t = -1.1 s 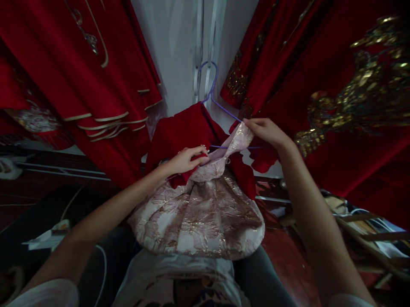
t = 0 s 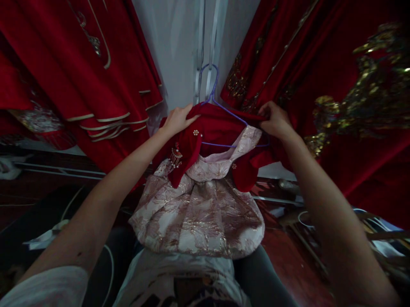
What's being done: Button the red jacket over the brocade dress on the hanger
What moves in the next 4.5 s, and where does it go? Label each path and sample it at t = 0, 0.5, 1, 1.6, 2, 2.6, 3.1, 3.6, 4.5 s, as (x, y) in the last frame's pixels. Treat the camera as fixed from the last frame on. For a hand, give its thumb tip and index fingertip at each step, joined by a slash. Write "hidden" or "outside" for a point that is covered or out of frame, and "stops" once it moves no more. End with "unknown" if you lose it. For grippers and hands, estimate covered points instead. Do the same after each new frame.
red jacket with pearl buttons: (205, 130) (207, 132) (204, 133) (208, 130) (207, 132) (207, 138) (207, 138) (207, 141) (205, 137)
left hand: (199, 117)/(193, 113) (196, 118)/(194, 110) (200, 126)/(193, 114) (199, 127)/(191, 112) (190, 138)/(187, 120) (203, 140)/(199, 137) (206, 149)/(205, 142) (203, 149)/(202, 143) (208, 147)/(208, 142)
right hand: (260, 123)/(260, 114) (265, 145)/(260, 141) (254, 130)/(258, 120) (204, 142)/(208, 147) (219, 147)/(224, 141) (208, 154)/(211, 147) (211, 146)/(213, 143) (214, 146)/(215, 142) (211, 146)/(210, 140)

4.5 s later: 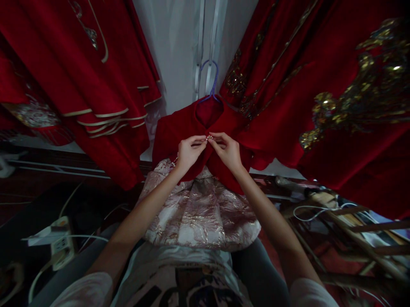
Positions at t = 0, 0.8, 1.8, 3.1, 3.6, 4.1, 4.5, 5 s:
red jacket with pearl buttons: (205, 132) (205, 134) (205, 142) (204, 140) (202, 139) (203, 139) (202, 139) (202, 143)
left hand: (208, 142)/(207, 138) (207, 146)/(208, 141) (198, 150)/(202, 159) (180, 150)/(180, 150) (181, 150)/(180, 150) (189, 155)/(183, 150) (189, 155)/(185, 151) (180, 159)/(182, 158)
right hand: (211, 141)/(210, 135) (209, 153)/(214, 135) (211, 164)/(212, 158) (193, 153)/(195, 153) (192, 152)/(191, 152) (192, 152)/(191, 151) (192, 152)/(190, 152) (204, 165)/(201, 166)

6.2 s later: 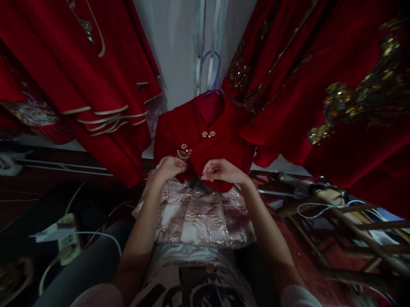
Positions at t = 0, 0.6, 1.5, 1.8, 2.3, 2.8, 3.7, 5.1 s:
left hand: (186, 169)/(188, 167) (189, 170)/(188, 169) (184, 171)/(188, 167) (187, 172)/(187, 168) (191, 170)/(188, 169) (191, 169)/(188, 169) (186, 149)/(188, 148) (212, 140)/(212, 136)
right hand: (203, 178)/(203, 175) (192, 168)/(192, 167) (197, 170)/(200, 165) (204, 159)/(207, 155) (206, 158)/(209, 154) (194, 171)/(194, 168) (204, 180)/(201, 175) (215, 190)/(210, 185)

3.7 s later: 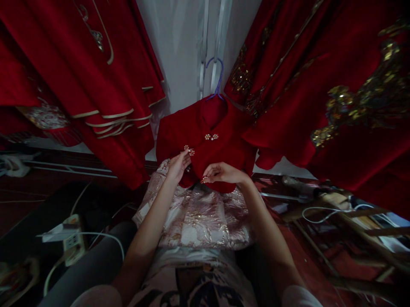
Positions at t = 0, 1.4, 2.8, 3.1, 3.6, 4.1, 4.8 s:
red jacket with pearl buttons: (208, 145) (213, 149) (212, 120) (213, 119) (215, 131) (171, 162) (171, 162)
pink brocade dress: (201, 215) (201, 215) (201, 215) (201, 215) (207, 200) stops
left hand: (189, 151)/(191, 151) (215, 143)/(215, 139) (191, 114)/(191, 114) (196, 110)/(195, 112) (175, 126)/(175, 128) (182, 120)/(179, 126) (162, 128)/(162, 135)
right hand: (208, 182)/(204, 178) (219, 192)/(213, 188) (243, 120)/(254, 112) (250, 118)/(255, 115) (272, 112)/(264, 130) (270, 115)/(266, 114) (272, 130)/(271, 130)

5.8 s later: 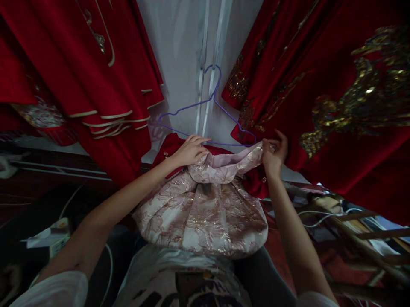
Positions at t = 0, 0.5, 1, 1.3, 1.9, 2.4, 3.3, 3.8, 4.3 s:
red jacket with pearl buttons: (168, 151) (168, 151) (168, 151) (168, 151) (168, 151) (168, 151) (169, 147) (198, 141) (201, 136)
left hand: (207, 154)/(207, 155) (209, 153)/(209, 155) (203, 141)/(204, 144) (162, 130)/(164, 135) (165, 119)/(168, 125) (167, 115)/(171, 113) (165, 108)/(162, 114) (206, 115)/(199, 116) (199, 118)/(196, 120)
right hand: (265, 140)/(275, 129) (261, 126)/(265, 118) (248, 120)/(245, 121) (247, 120)/(247, 120) (247, 118)/(248, 121) (245, 117)/(246, 122) (246, 118)/(248, 122) (244, 115)/(245, 131) (240, 123)/(245, 122)

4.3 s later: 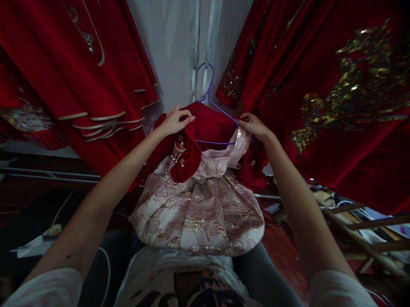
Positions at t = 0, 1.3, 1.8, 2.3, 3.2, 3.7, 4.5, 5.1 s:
red jacket with pearl buttons: (195, 136) (201, 133) (196, 146) (199, 149) (200, 149) (203, 151) (203, 138) (200, 144)
left hand: (194, 118)/(191, 120) (196, 121)/(192, 122) (193, 121)/(190, 122) (205, 132)/(203, 138) (200, 146)/(203, 144) (204, 147)/(205, 146) (200, 147)/(208, 146) (198, 148)/(205, 148)
right hand: (235, 122)/(239, 121) (247, 134)/(252, 125) (202, 132)/(204, 132) (206, 136)/(209, 134) (207, 142)/(208, 136) (208, 144)/(206, 134) (206, 164)/(213, 136) (220, 171)/(221, 158)

